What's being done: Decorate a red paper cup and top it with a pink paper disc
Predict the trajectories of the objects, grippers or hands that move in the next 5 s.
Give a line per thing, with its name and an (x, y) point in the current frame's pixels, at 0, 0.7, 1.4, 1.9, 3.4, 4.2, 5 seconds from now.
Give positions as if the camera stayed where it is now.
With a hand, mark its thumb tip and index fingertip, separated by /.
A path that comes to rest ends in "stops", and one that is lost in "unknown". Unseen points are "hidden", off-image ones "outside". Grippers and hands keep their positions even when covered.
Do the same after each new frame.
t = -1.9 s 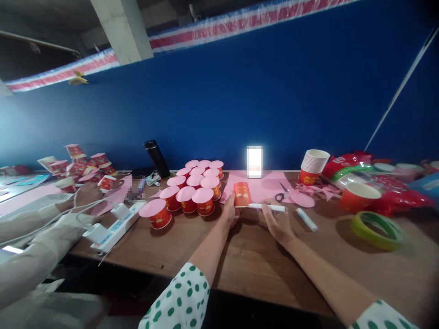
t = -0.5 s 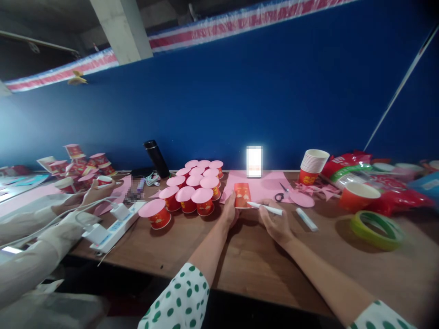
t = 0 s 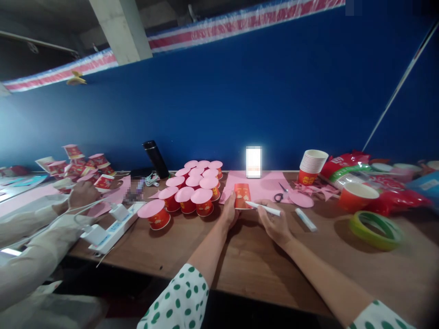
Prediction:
right hand: (260, 205)/(256, 205) (262, 205)/(258, 207) (259, 206)/(256, 207) (259, 207)/(255, 207) (253, 211)/(255, 195) (252, 214)/(250, 196) (254, 212)/(250, 197)

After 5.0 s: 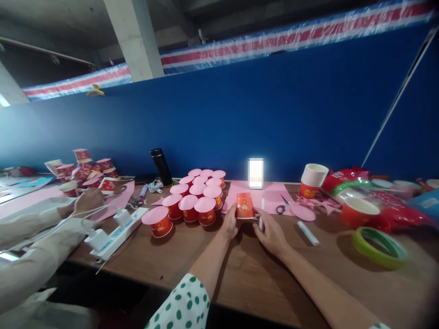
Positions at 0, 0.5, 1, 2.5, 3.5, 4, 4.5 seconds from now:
white marker pen: (262, 214) (264, 213) (273, 217) (268, 215) stops
right hand: (256, 224)/(253, 208) (252, 226)/(258, 203) (267, 216)/(261, 209) stops

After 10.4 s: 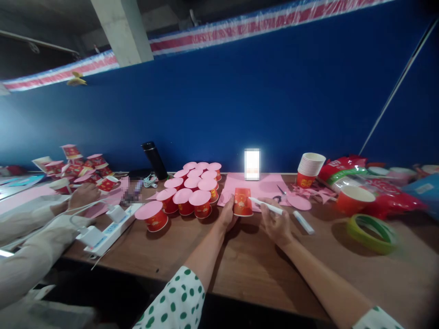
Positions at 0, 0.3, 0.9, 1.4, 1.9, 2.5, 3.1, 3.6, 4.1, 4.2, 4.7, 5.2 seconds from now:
red paper cup: (242, 202) (242, 202) (243, 202) (243, 202) (243, 202) (243, 202) (242, 201) (241, 199) (238, 196) (239, 195) (243, 193) (243, 193)
right hand: (263, 205)/(258, 201) (263, 205)/(259, 200) (262, 205)/(257, 201) (262, 206)/(257, 202) (262, 206)/(256, 203) (261, 206)/(255, 204) (263, 205)/(257, 203) (261, 208)/(257, 199) (256, 212)/(250, 203) (256, 211)/(251, 202) (260, 208)/(255, 200) (260, 209)/(256, 200)

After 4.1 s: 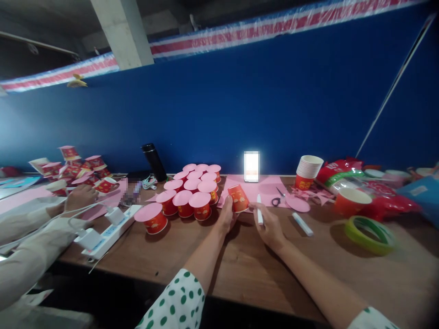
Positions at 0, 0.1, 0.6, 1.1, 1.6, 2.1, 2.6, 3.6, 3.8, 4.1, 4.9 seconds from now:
red paper cup: (238, 198) (239, 197) (242, 195) (243, 195) (242, 196) (245, 197) (247, 199) stops
white marker pen: (259, 209) (259, 209) (264, 206) stops
left hand: (232, 194)/(239, 193) (233, 194)/(240, 193) (239, 199)/(240, 194) (241, 200)/(240, 196) (242, 201)/(242, 195) (244, 201)/(245, 198) (248, 204)/(250, 200) stops
right hand: (256, 213)/(249, 205) (256, 213)/(250, 204) (260, 210)/(255, 202) (260, 210)/(255, 201) (261, 207)/(257, 197) (266, 205)/(261, 197) (266, 205)/(260, 199) stops

